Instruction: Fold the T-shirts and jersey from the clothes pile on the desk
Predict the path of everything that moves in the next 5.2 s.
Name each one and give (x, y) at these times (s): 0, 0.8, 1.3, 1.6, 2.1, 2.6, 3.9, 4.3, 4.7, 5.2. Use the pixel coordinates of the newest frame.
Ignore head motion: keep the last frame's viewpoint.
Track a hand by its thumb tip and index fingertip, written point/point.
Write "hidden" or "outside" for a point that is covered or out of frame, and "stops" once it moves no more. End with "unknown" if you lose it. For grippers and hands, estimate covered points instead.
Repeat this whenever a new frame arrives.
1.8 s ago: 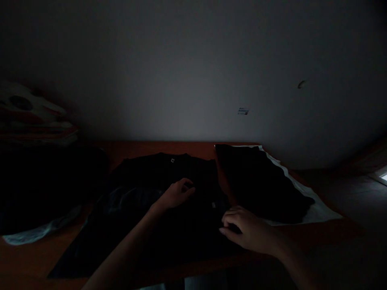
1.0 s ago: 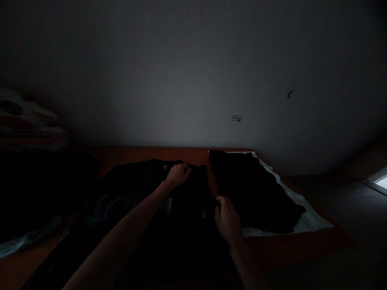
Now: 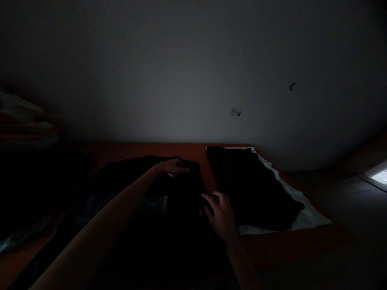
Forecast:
black T-shirt with graphic print: (151, 222) (148, 223) (147, 223) (145, 222) (145, 222) (145, 222) (134, 221) (139, 218) (132, 217) (138, 221)
left hand: (190, 172)/(183, 170) (199, 186)/(200, 179) (199, 195)/(198, 187) (192, 217)/(197, 189) (190, 222)/(191, 188) (180, 209)/(179, 186) (58, 177)/(70, 185) (45, 186)/(62, 176) (69, 180)/(92, 171) (99, 212)/(103, 198)
right hand: (210, 206)/(203, 195) (202, 206)/(205, 202) (197, 211)/(201, 210) (190, 217)/(196, 225) (188, 214)/(187, 221) (184, 173)/(193, 169) (110, 215)/(112, 196) (102, 223)/(105, 207) (128, 189)/(134, 178) (130, 182)/(135, 183)

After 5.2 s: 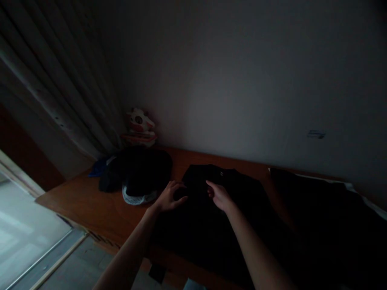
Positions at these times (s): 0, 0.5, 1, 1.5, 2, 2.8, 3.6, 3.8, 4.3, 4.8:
left hand: (187, 197)/(187, 188) (189, 210)/(192, 189) (182, 200)/(191, 191) (198, 205)/(201, 203) (201, 183)/(204, 180) (203, 184)/(203, 177) (211, 200)/(206, 181) (213, 202)/(213, 184) (214, 205)/(215, 187) (214, 206)/(215, 187)
right hand: (205, 181)/(207, 183) (200, 177)/(204, 180) (214, 184)/(220, 180) (210, 188)/(215, 189) (217, 187)/(217, 185) (201, 228)/(200, 228) (222, 190)/(221, 191) (222, 189)/(220, 190) (234, 189)/(234, 188) (233, 188)/(233, 185)

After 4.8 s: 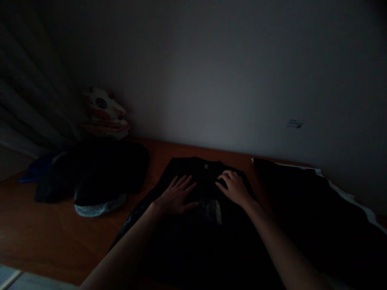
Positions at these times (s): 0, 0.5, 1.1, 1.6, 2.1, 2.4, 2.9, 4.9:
left hand: (197, 206)/(198, 184) (193, 188)/(197, 182) (190, 184)/(183, 172) (189, 185)/(187, 179) (188, 180)/(187, 180) (162, 233)/(169, 208) (141, 227)/(153, 213) (141, 215)/(146, 205)
right hand: (217, 183)/(218, 180) (215, 189)/(215, 178) (219, 192)/(223, 178) (228, 203)/(231, 190) (227, 204)/(232, 190) (252, 222)/(246, 214) outside/(271, 247) (288, 235)/(290, 237)

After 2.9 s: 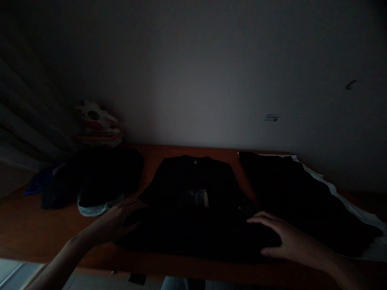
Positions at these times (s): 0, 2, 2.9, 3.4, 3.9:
left hand: (138, 220)/(148, 208) (137, 209)/(141, 202) (120, 210)/(127, 208) (131, 223)/(143, 215) (131, 224)/(143, 223)
right hand: (263, 252)/(247, 223) (259, 211)/(263, 213) (277, 221)/(272, 222) (268, 234)/(256, 227) (266, 241)/(260, 240)

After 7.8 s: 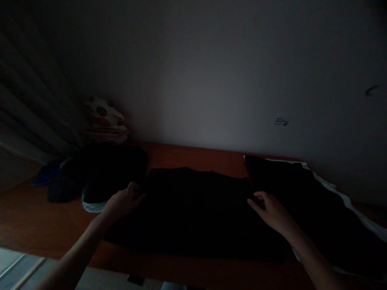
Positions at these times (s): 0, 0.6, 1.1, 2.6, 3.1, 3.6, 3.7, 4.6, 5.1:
black T-shirt with graphic print: (197, 211) (194, 210) (194, 210) (194, 215) (211, 208) (306, 183) (315, 191) (309, 206) (309, 206)
left hand: (142, 193)/(140, 189) (179, 184)/(178, 176) (173, 177)/(172, 171) (168, 176)/(166, 174) unknown
right hand: (250, 200)/(253, 198) (218, 185)/(219, 180) (219, 184)/(220, 176) (235, 193)/(233, 186) (248, 199)/(247, 196) (363, 207)/(363, 209) (386, 224)/(379, 226) (226, 185)/(226, 185) (213, 183)/(214, 185)

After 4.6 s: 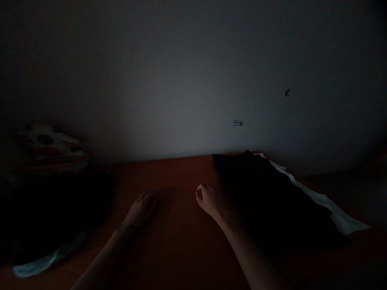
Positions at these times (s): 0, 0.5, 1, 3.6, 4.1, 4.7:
plain black garment: (54, 213) (54, 213) (54, 213) (172, 201) (177, 187) (167, 198)
left hand: (154, 200)/(157, 197) (155, 202)/(157, 203) (155, 205)/(156, 205) (153, 196)/(157, 196) (155, 208)/(157, 188) (141, 194)/(143, 190)
right hand: (198, 192)/(198, 192) (187, 193)/(188, 195) (186, 197)/(189, 197) (187, 222)/(187, 186) (200, 184)/(195, 182) (210, 176)/(199, 177)

